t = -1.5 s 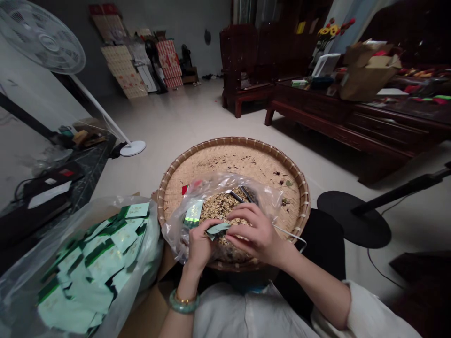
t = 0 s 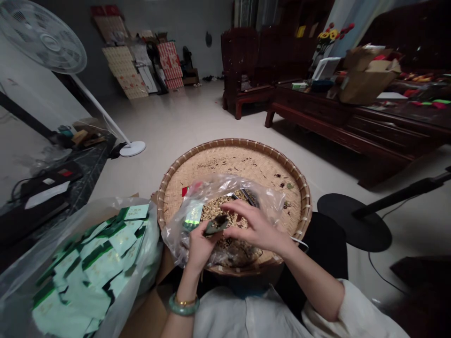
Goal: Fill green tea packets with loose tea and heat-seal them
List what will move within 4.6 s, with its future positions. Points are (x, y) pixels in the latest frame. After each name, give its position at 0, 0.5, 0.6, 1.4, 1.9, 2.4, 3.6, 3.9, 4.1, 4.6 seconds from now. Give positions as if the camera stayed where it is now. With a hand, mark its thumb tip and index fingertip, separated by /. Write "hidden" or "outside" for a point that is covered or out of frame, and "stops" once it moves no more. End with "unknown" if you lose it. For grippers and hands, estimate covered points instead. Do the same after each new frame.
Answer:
green tea packet: (216, 225) (221, 235) (221, 232) (215, 230) (220, 236) (220, 233) (219, 236) (219, 234) (216, 232) (226, 244)
black handheld heat sealer: (250, 199) (250, 199) (250, 199) (234, 207) (226, 216) (228, 208) (228, 209) (228, 209) (240, 200) (239, 201)
left hand: (221, 233)/(219, 224) (222, 222)/(226, 225) (229, 227)/(227, 222) (226, 226)/(222, 224) (234, 233)/(228, 230) (219, 220)/(225, 226) (218, 220)/(226, 227) (218, 220)/(225, 227) (216, 221)/(223, 228) (227, 228)/(230, 237)
right hand: (223, 227)/(218, 207) (220, 213)/(223, 221) (225, 206)/(225, 212) (234, 210)/(230, 206) (228, 222)/(224, 218) (230, 212)/(228, 215) (228, 216)/(227, 214) (231, 211)/(231, 214) (239, 205)/(243, 203) (216, 217)/(229, 225)

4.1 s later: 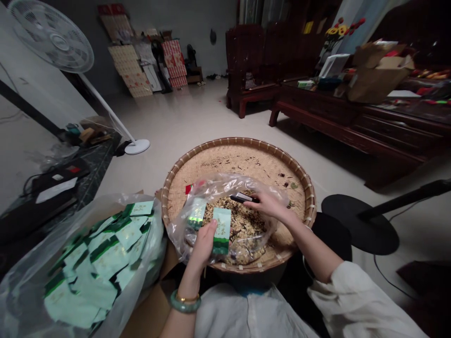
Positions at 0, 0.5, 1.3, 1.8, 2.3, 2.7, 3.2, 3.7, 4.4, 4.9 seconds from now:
green tea packet: (221, 230) (230, 241) hidden hidden hidden hidden hidden hidden hidden hidden
green tea packet: (197, 213) (197, 213) (199, 210) (212, 214) (228, 229) (226, 225) (228, 224) (224, 228) (194, 204) (205, 220)
black handheld heat sealer: (245, 199) (243, 200) (240, 207) (251, 202) stops
left hand: (220, 219)/(227, 226) (232, 226)/(234, 235) (198, 218)/(198, 215) (207, 218)/(208, 217) (227, 225)/(224, 223) (222, 224)/(219, 222) (214, 225)/(218, 214) (219, 239)/(223, 219) (200, 211)/(195, 200) (210, 230)/(205, 213)
right hand: (243, 204)/(247, 202) (220, 215)/(234, 223) (243, 212)/(241, 195) (247, 204)/(243, 191) (238, 215)/(230, 202) (236, 215)/(233, 215) (231, 219)/(226, 225) (227, 224)/(227, 234) (231, 213)/(217, 206) (230, 219)/(222, 214)

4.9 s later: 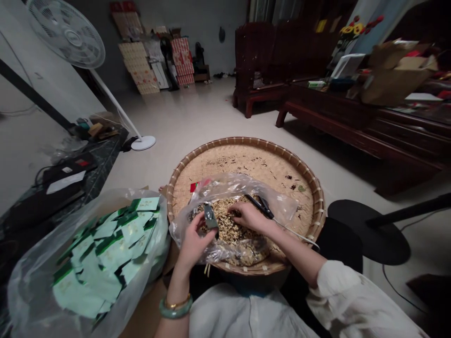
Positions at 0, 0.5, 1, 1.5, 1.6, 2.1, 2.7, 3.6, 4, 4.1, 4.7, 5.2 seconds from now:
green tea packet: (210, 219) (224, 220) (226, 220) (225, 221) (224, 221) (225, 220) (222, 220) (227, 218) (231, 221) (231, 220) (229, 226) (229, 223)
left hand: (216, 229)/(210, 212) (220, 229)/(221, 211) (224, 228)/(225, 211) (224, 227)/(224, 211) (223, 227)/(224, 211) (225, 226)/(223, 210) (226, 226)/(222, 209) (226, 231)/(225, 223) (227, 233)/(227, 225) (227, 234)/(227, 226) (230, 217)/(229, 217) (225, 215)/(228, 218)
right hand: (235, 219)/(227, 214) (242, 211)/(241, 204) (238, 213)/(233, 208) (235, 216)/(226, 205) (232, 217)/(225, 206) (238, 208)/(226, 202) (230, 220)/(230, 220) (243, 201)/(243, 203) (238, 219)/(241, 219) (238, 217)/(244, 220) (233, 214)/(239, 216) (233, 215)/(236, 213)

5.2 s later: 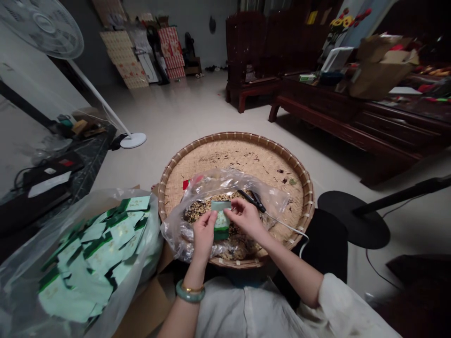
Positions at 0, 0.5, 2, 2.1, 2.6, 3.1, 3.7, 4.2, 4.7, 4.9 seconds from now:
green tea packet: (221, 220) (219, 220) (221, 228) (221, 229) (221, 225) (217, 226) (222, 234) (221, 233) (220, 236) (220, 237)
black handheld heat sealer: (254, 200) (254, 200) (254, 200) (254, 200) (248, 195) (248, 195) (231, 214) (234, 206) (230, 212) (229, 214)
left hand: (216, 212)/(220, 215) (217, 215)/(220, 220) (224, 218)/(225, 222) (223, 216)/(225, 222) (230, 221)/(228, 219) (227, 222)/(224, 219) (234, 229)/(229, 226) (221, 219)/(225, 228) stops
right hand: (225, 211)/(228, 209) (226, 210)/(224, 201) (225, 215)/(234, 218) (225, 215)/(233, 219) (245, 198)/(247, 189) (241, 200)/(242, 194) (233, 220)/(227, 212) (236, 212)/(237, 219) (232, 216)/(230, 216) (232, 219)/(232, 219)

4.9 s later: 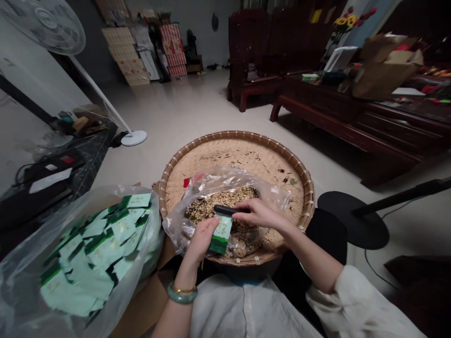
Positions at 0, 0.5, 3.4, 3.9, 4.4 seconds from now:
black handheld heat sealer: (231, 211) (237, 203) (251, 197) (271, 173) (266, 187)
clear plastic bag of loose tea: (228, 213) (228, 213) (246, 205) (246, 199) (238, 205)
left hand: (221, 217)/(225, 227) (219, 217)/(221, 228) (227, 177)/(218, 180) unknown
right hand: (233, 217)/(233, 217) (238, 200)/(239, 200) (257, 206)/(254, 188) (274, 180)/(277, 165) (268, 192)/(273, 174)

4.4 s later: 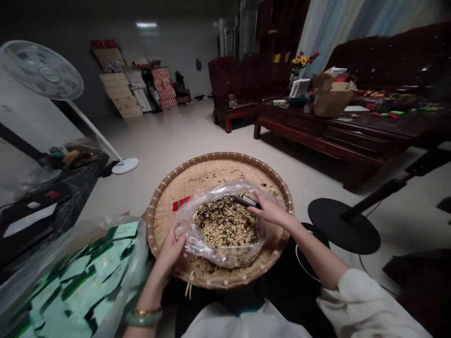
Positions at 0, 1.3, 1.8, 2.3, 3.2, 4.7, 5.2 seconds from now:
black handheld heat sealer: (249, 203) (238, 238) (243, 230) (247, 226) stops
clear plastic bag of loose tea: (223, 223) (212, 196) (206, 185) (195, 199) stops
left hand: (188, 230)/(185, 222) (160, 200)/(164, 203) (139, 188)/(143, 184) (178, 242)/(180, 239) (203, 252)/(206, 251) (213, 260)/(222, 250) (220, 266)/(227, 267)
right hand: (249, 207)/(252, 190) (245, 252)/(233, 233) (247, 241)/(245, 226) (261, 191)/(262, 187) (266, 203)/(260, 198) (256, 236)/(253, 235) (255, 248)/(249, 246)

